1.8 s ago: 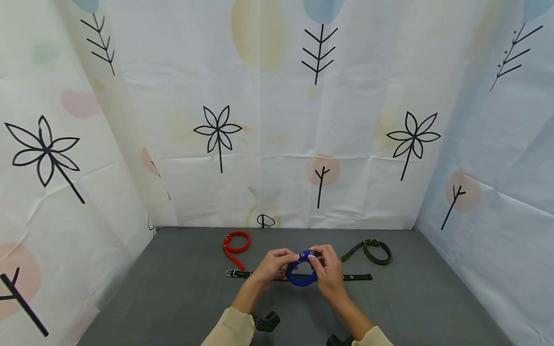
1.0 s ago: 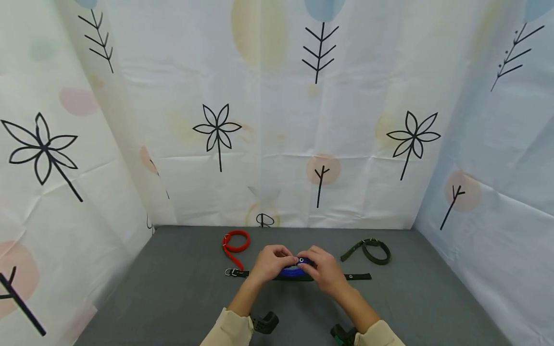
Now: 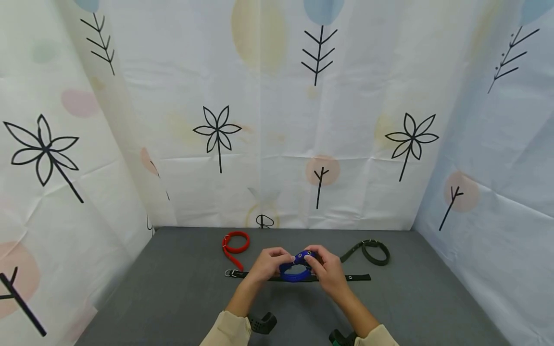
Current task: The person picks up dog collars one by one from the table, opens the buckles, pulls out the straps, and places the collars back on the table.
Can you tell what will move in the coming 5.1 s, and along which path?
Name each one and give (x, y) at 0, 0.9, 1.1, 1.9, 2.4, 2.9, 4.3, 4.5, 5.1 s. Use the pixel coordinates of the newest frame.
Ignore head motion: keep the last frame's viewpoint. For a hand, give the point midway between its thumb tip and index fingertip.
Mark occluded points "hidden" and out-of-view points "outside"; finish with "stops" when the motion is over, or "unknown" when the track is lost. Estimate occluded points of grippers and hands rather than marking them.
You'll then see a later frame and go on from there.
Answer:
blue dog collar: (297, 268) (298, 265) (298, 264) (301, 260) (302, 261) (302, 257) (303, 261) stops
left hand: (292, 261) (290, 260) (289, 262) (293, 260) (305, 263) (298, 260) (299, 268) (300, 268) (296, 261)

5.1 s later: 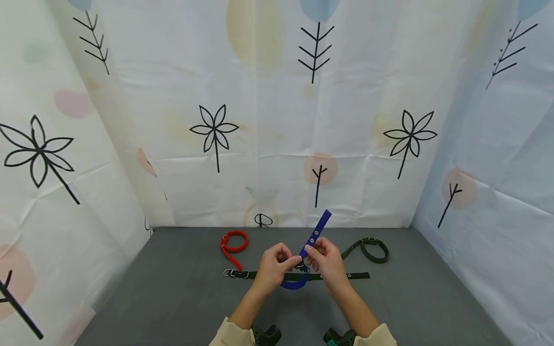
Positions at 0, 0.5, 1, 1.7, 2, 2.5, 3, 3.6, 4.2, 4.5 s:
blue dog collar: (300, 264) (295, 263) (295, 263) (295, 261) (293, 259) (291, 258) (293, 263) (292, 264) (291, 269) (291, 271)
left hand: (295, 261) (288, 254) (287, 252) (288, 250) (288, 248) (283, 247) (288, 253) (289, 255) stops
right hand: (306, 248) (298, 261) (299, 261) (303, 258) (305, 258) (307, 260) (302, 261) stops

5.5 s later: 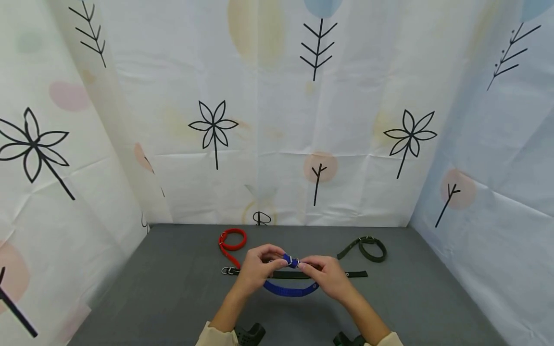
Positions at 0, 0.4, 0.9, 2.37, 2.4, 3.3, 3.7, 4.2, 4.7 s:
blue dog collar: (290, 280) (293, 288) (292, 303) (296, 285) stops
left hand: (284, 260) (279, 266) (261, 274) (224, 276) stops
right hand: (298, 267) (306, 274) (326, 273) (366, 284) (366, 284) (366, 281) (381, 253) stops

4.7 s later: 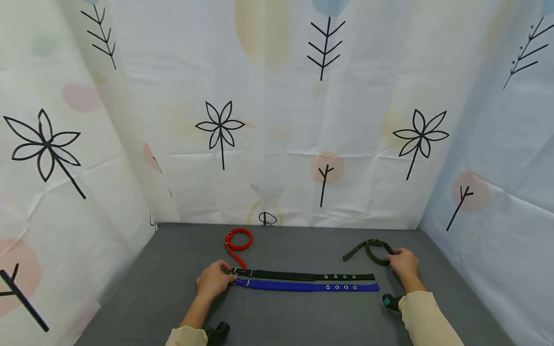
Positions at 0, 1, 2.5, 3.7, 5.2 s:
olive green dog collar: (375, 251) (341, 246) (310, 248) (309, 250) (300, 257)
left hand: (230, 276) (230, 277) (248, 257) (298, 243) (298, 256)
right hand: (393, 256) (357, 251) (324, 249) (320, 253) (300, 254)

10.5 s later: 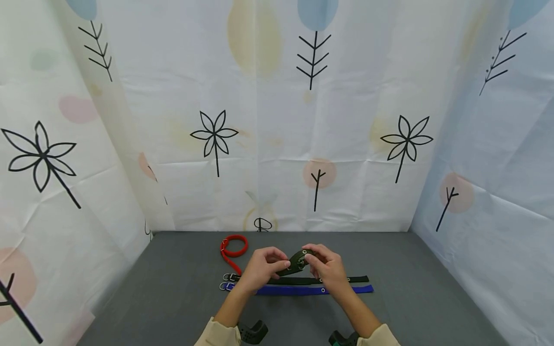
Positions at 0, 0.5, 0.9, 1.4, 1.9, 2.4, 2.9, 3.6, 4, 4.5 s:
left hand: (288, 264) (285, 259) (289, 263) (293, 266) (294, 267) (293, 272) (293, 274) (294, 275) (291, 268) (290, 269)
right hand: (304, 254) (310, 247) (315, 245) (311, 253) (307, 255) stops

